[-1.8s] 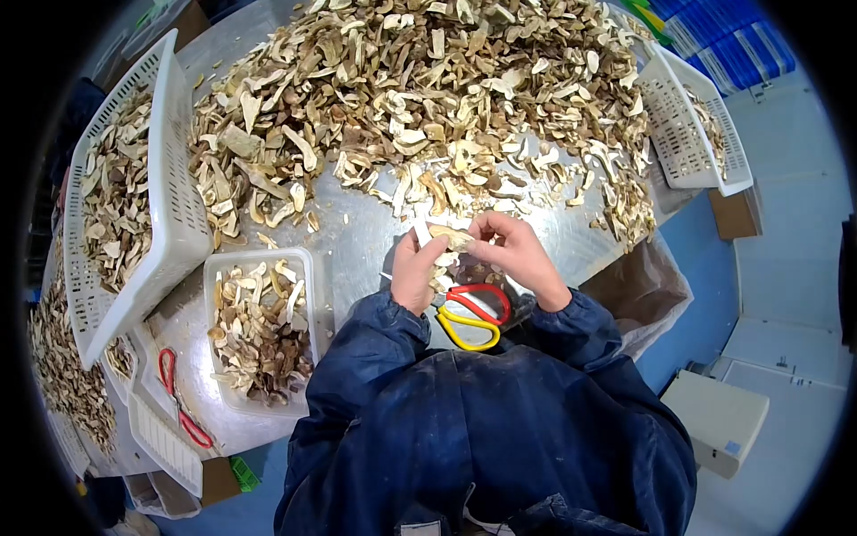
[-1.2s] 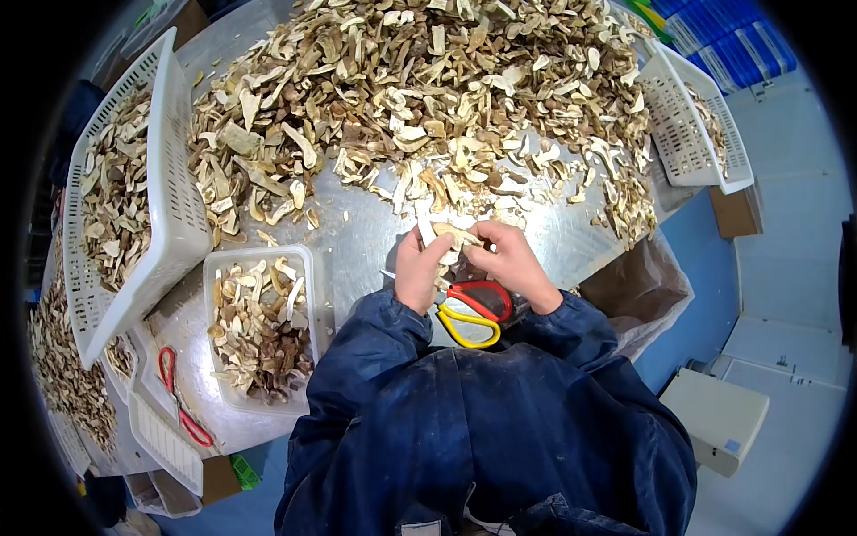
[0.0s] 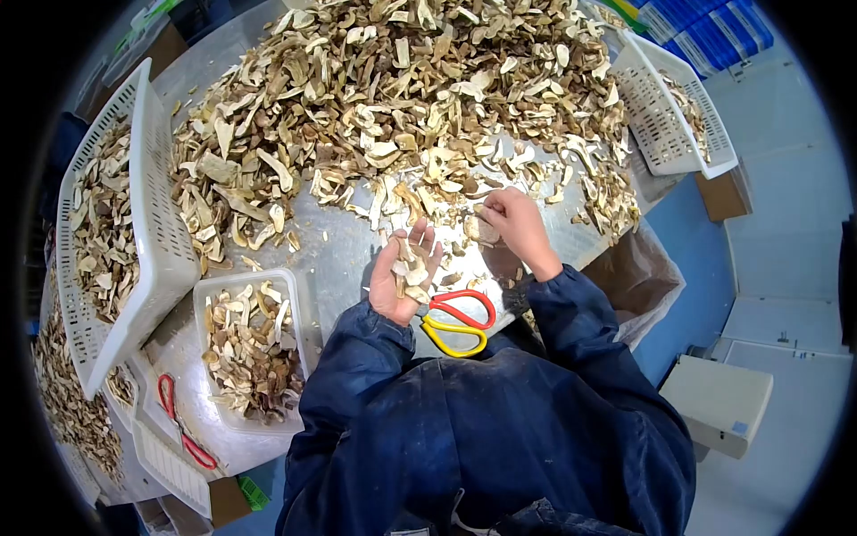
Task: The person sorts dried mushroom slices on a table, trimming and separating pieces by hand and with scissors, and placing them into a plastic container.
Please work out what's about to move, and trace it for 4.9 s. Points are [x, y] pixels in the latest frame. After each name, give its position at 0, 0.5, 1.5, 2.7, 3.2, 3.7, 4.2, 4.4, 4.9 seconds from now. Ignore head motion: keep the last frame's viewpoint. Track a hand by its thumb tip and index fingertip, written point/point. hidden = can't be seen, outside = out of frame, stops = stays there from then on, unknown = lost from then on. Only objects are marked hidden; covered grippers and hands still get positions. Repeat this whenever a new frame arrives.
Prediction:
handful of long dried mushroom slices: [411, 267] [402, 269] [366, 260] [379, 261] [417, 273] stops
left hand: [393, 240]/[397, 233] [380, 244]/[385, 236] [339, 240]/[344, 233] [353, 239]/[359, 231] [403, 244]/[414, 239] stops
right hand: [488, 212]/[487, 206] [465, 212]/[470, 205] [458, 281]/[459, 273] [491, 202]/[492, 197] [466, 234]/[451, 221] [459, 241]/[445, 223] [532, 178]/[525, 177] [497, 186]/[505, 181] [494, 220]/[494, 225]

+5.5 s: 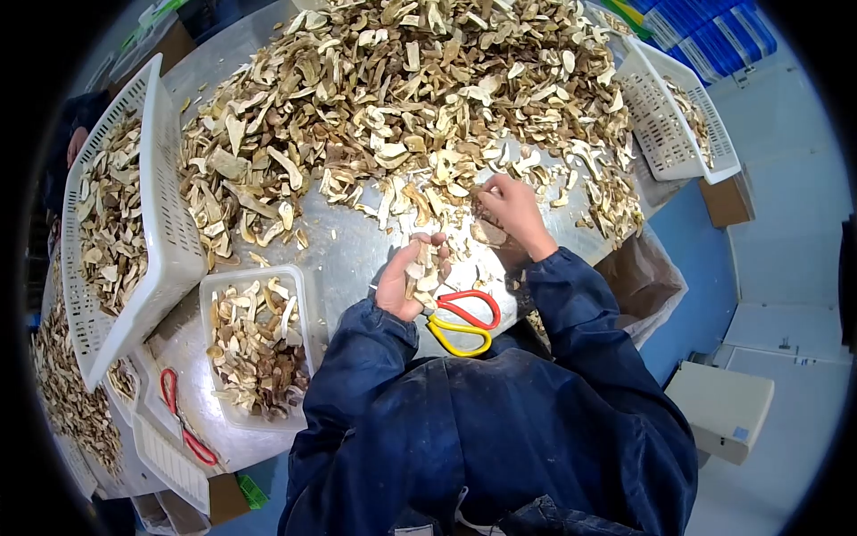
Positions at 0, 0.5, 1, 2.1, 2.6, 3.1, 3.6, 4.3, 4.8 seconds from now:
cream and brown mushroom slice: hidden [509, 207] [454, 210] [429, 303] [456, 316] [456, 311] [471, 305] [499, 251] hidden
left hand: [415, 244]/[422, 241] [416, 244]/[424, 241] [414, 248]/[423, 245] [322, 316]/[298, 278] [453, 325]/[447, 320] [454, 317]/[451, 311] [460, 307]/[462, 329] [440, 288]/[425, 262] [453, 383]/[455, 367]
right hand: [480, 195]/[488, 189] [539, 196]/[516, 205] [459, 213]/[460, 202] [437, 313]/[426, 306] [459, 326]/[456, 308] [463, 320]/[461, 303] [474, 307]/[468, 305] [510, 235]/[506, 235] [320, 276]/[297, 282]

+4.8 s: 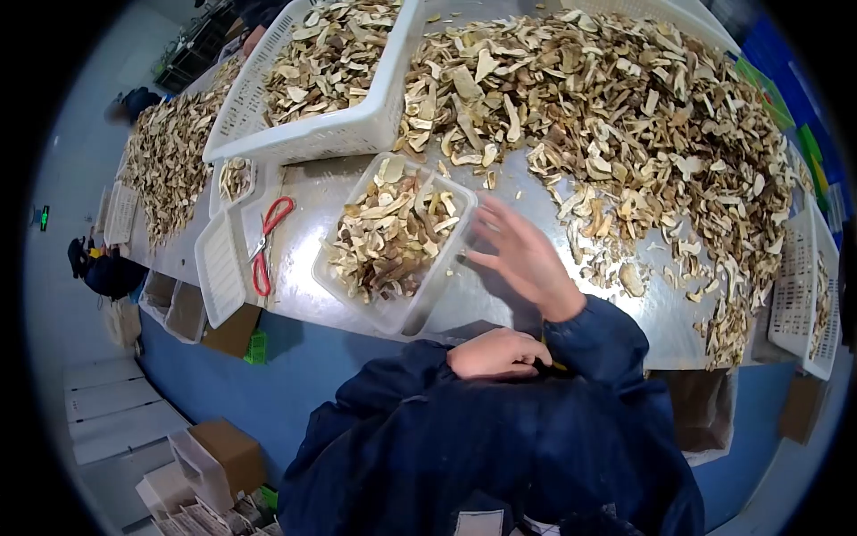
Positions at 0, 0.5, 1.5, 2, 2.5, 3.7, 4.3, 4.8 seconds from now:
narrow pale mushroom slice: hidden hidden hidden hidden hidden [598, 254] [610, 268] hidden
left hand: [536, 370]/[546, 359] [398, 203]/[388, 196] [579, 349]/[571, 363] [555, 277]/[563, 280] [595, 243]/[601, 251] [594, 245]/[596, 244] [598, 255]/[606, 249] [598, 255]/[611, 257]
right hand: [510, 209]/[483, 203] [624, 295]/[613, 289] [607, 333]/[600, 348] [564, 284]/[568, 269] [684, 360]/[689, 364] [608, 269]/[609, 257] [626, 274]/[624, 275] [645, 244]/[647, 250]

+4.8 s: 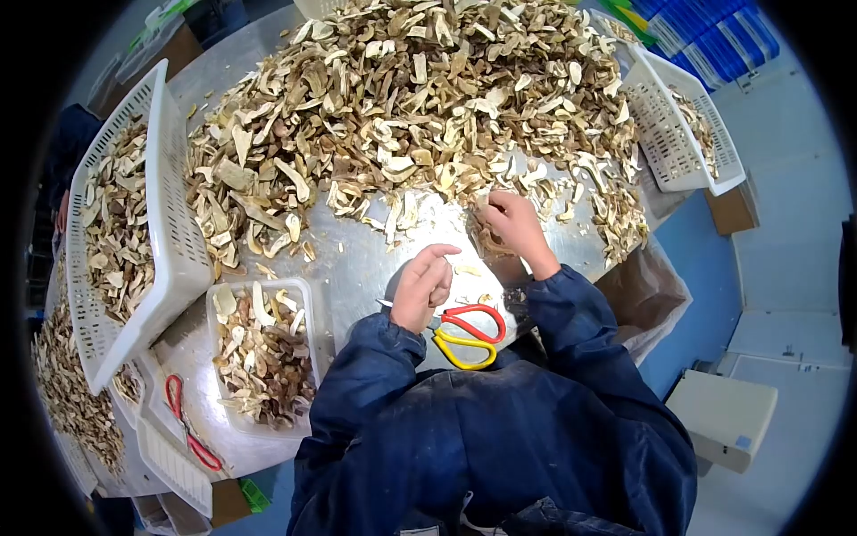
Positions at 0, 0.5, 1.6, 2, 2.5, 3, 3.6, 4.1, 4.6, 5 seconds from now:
handful of small dried mushroom pieces: hidden [449, 253] [436, 274] [426, 274] [425, 263] [416, 278] [416, 279] [416, 279] [415, 279] [423, 268]
left hand: [442, 261]/[457, 252] [448, 262]/[455, 252] [450, 270]/[447, 251] [426, 257]/[437, 242] [405, 241]/[427, 221] [410, 248]/[422, 238] [414, 246]/[428, 237] [414, 246]/[426, 239] [414, 245]/[427, 239] [412, 245]/[426, 228]
right hand: [485, 210]/[491, 212] [461, 260]/[466, 271] [468, 230]/[466, 232] [480, 199]/[483, 198] [455, 197]/[452, 183] [472, 205]/[475, 198] [479, 195]/[471, 205] [468, 185]/[479, 181] [475, 194]/[476, 196] [462, 209]/[454, 203]

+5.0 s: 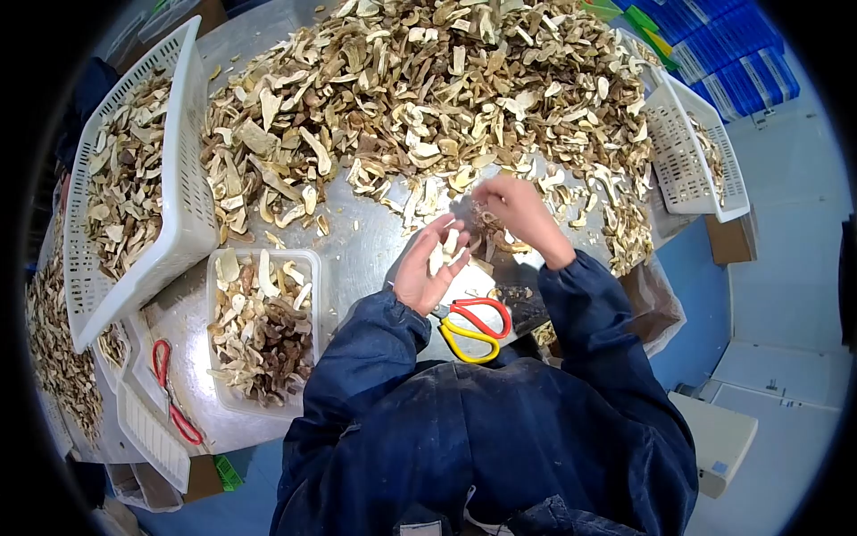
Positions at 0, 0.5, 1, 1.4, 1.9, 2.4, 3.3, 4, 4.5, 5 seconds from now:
handful of small dried mushroom pieces: [441, 255] [433, 259] [444, 273] [447, 279] [430, 265] [436, 262] [436, 269] [442, 258] [433, 266] [432, 267]
yellowish mushroom slice: [463, 178] [460, 212] [470, 244] [473, 252] [444, 252] [448, 246] hidden hidden hidden hidden
left hand: [433, 230]/[448, 215] [434, 230]/[441, 212] [457, 246]/[460, 244] [463, 253]/[467, 250] [428, 238]/[430, 229] [429, 226]/[446, 210] [432, 235]/[440, 236] [432, 225]/[446, 214] [430, 231]/[440, 225] [430, 233]/[441, 225]
right hand: [485, 202]/[478, 195] [480, 218]/[475, 231] [472, 249]/[472, 251] [489, 263]/[485, 264] [528, 203]/[529, 202] [473, 219]/[477, 211] [521, 175]/[530, 174] [499, 186]/[500, 185] [538, 172]/[529, 165] [524, 173]/[518, 177]

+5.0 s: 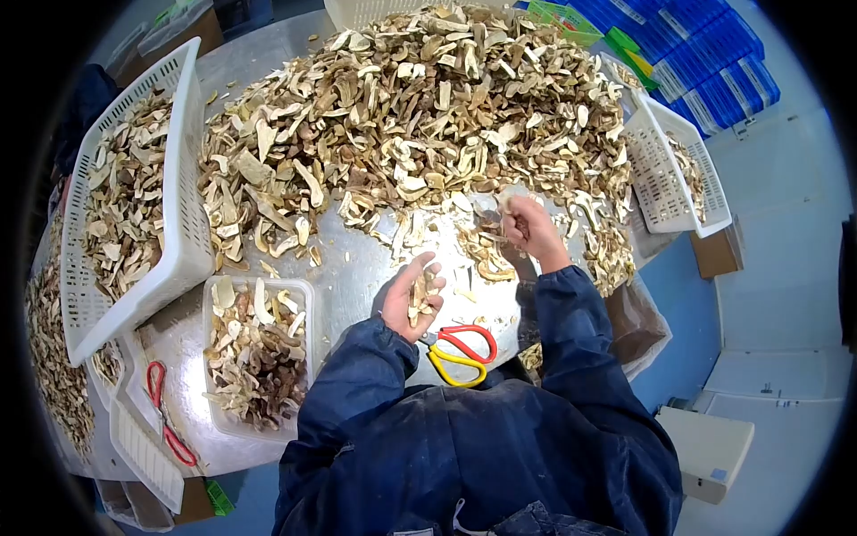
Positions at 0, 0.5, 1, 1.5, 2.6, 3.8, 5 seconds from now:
scissors with red and yellow handles: [442, 347] [442, 347] [442, 347] [442, 347] [442, 347] [473, 346] [494, 350]
handful of small dried mushroom pieces: [420, 296] [420, 295] [420, 296] [419, 295] [428, 300] [420, 327] [435, 341]
small oval mushroom slice: [462, 202] [462, 202] [456, 209] [446, 211] [432, 266] [436, 309] [454, 328]
left hand: [418, 264]/[428, 256] [418, 264]/[429, 256] [417, 262]/[428, 250] [420, 266]/[428, 251] [425, 266]/[435, 246] [430, 314]/[425, 301] [451, 331]/[447, 326]
right hand: [506, 204]/[501, 208] [491, 201]/[491, 201] [462, 213]/[468, 213] [461, 211]/[466, 211] [467, 252]/[466, 241] [473, 382]/[481, 333] [494, 376]/[497, 339]

